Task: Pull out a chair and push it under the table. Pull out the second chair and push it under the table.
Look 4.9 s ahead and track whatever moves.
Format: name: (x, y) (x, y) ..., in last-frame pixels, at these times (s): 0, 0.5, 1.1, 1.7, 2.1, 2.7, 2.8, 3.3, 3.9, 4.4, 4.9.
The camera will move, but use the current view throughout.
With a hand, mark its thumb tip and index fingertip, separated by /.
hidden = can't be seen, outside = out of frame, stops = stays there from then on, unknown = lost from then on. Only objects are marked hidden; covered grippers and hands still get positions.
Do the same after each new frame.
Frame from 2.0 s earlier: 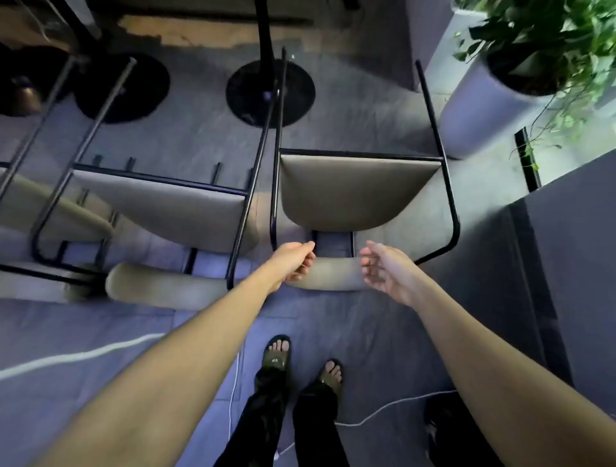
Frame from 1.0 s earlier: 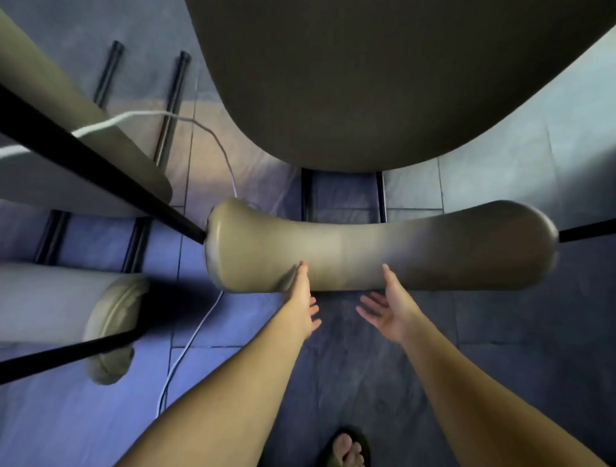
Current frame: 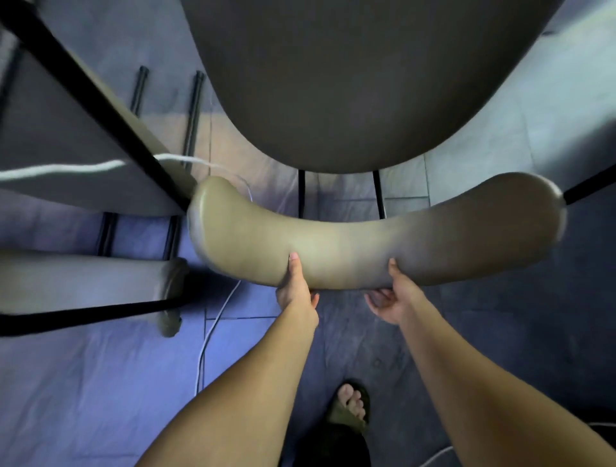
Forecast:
beige padded chair with black metal frame: (358, 111) (367, 9) outside outside outside outside stops
beige padded chair with black metal frame: (77, 164) (77, 164) (77, 164) (77, 164) (77, 164) (77, 164) (77, 164) (77, 164) (77, 164) (205, 167) (210, 165)
left hand: (293, 248)/(299, 270) (264, 236)/(275, 275) unknown
right hand: (386, 255)/(373, 273) (457, 265)/(446, 301) unknown

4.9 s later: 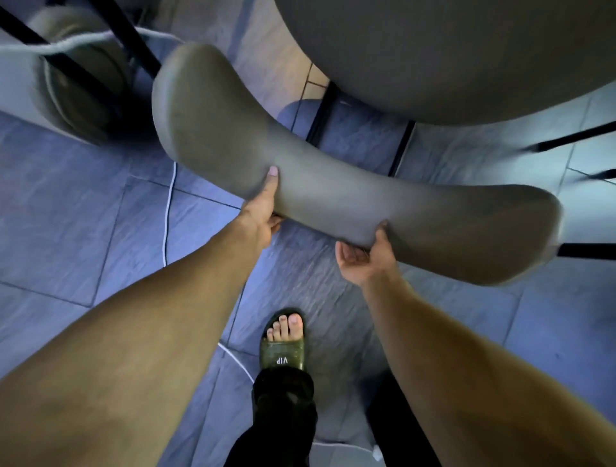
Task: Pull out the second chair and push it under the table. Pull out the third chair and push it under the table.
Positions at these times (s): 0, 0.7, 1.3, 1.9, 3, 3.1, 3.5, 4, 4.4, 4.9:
beige padded chair with black metal frame: (443, 72) hidden hidden hidden outside stops
beige padded chair with black metal frame: (63, 72) (63, 72) (63, 72) (63, 72) (63, 72) (63, 72) (63, 72) outside outside outside
right hand: (382, 215)/(356, 228) outside unknown

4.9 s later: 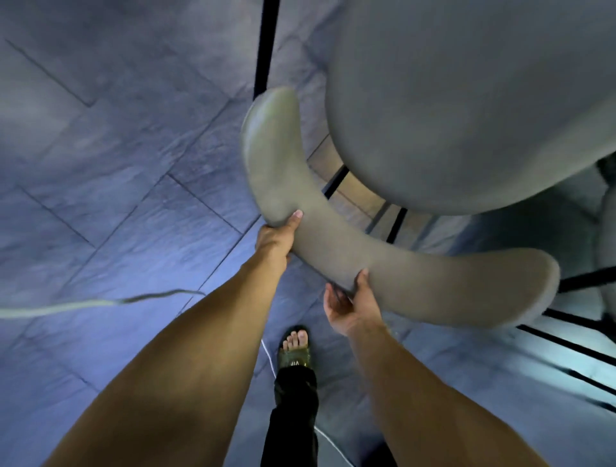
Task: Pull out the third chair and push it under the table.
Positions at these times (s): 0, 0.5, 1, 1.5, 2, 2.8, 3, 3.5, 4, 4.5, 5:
beige padded chair with black metal frame: (452, 130) outside outside outside outside outside outside outside hidden outside outside
left hand: (300, 208)/(282, 222) (387, 175)/(363, 201) (497, 48)/(471, 73) outside outside outside outside outside outside outside outside
right hand: (361, 264)/(338, 277) (509, 269)/(462, 287) outside outside outside outside outside outside outside outside outside

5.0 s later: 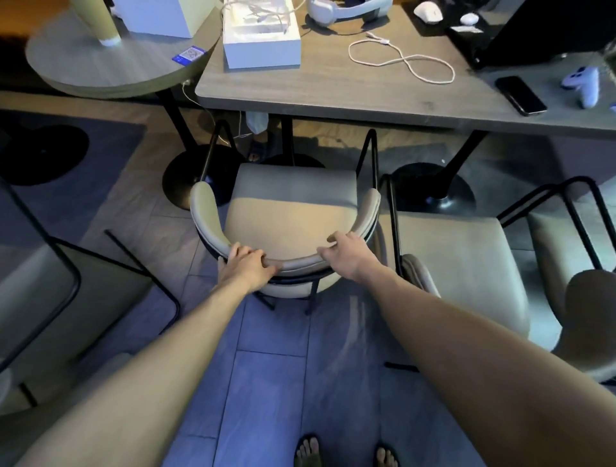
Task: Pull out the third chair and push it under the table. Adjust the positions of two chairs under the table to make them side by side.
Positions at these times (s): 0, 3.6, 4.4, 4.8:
beige padded chair with black metal frame: (577, 284) outside outside outside
left hand: (281, 263)/(262, 259) outside outside outside
right hand: (319, 247)/(329, 241) outside outside outside

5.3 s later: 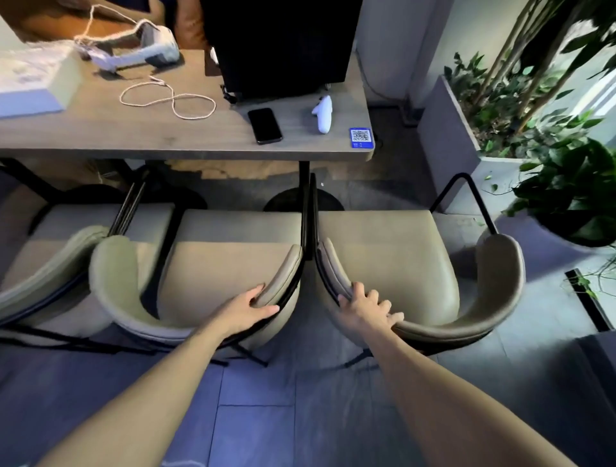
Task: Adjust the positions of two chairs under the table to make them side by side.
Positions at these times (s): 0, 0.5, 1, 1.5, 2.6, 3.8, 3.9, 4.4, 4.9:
beige padded chair with black metal frame: (395, 272) (395, 273) (394, 277) (394, 279) (409, 280) stops
beige padded chair with black metal frame: (226, 274) (224, 274) (223, 275) (226, 274) (167, 281) (153, 275) (154, 273) (151, 273) (144, 274)
beige padded chair with black metal frame: (72, 260) (72, 260) (72, 260) (72, 260) (72, 260) (77, 269) (75, 271) (74, 273) (72, 277)
left hand: (279, 304)/(262, 284) (285, 292)/(276, 272) (286, 289)/(278, 267) (285, 291)/(277, 268) (33, 313)/(47, 312) (47, 298)/(60, 272) (43, 303)/(57, 277) (41, 302)/(53, 277) (35, 313)/(55, 285)
right hand: (342, 296)/(352, 295) (348, 296)/(353, 292) (346, 299)/(351, 299) (342, 300)/(346, 299) (141, 300)/(173, 287) (86, 294)/(121, 276) (86, 294)/(120, 277) (87, 295)/(118, 278) (83, 297)/(114, 279)

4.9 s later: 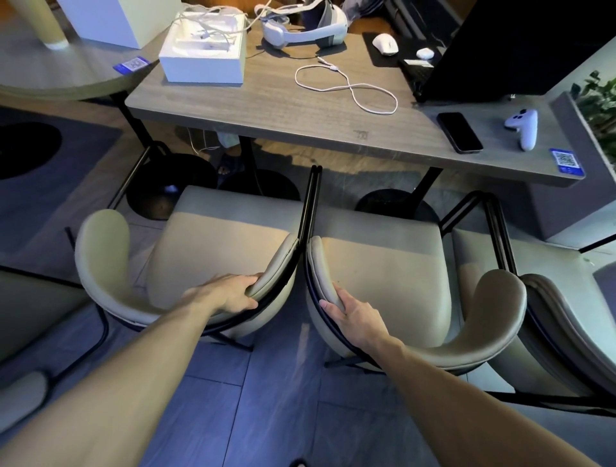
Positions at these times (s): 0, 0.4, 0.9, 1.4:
left hand: (257, 303)/(259, 274) (265, 302)/(263, 277) (262, 311)/(255, 287) (263, 308)/(259, 285)

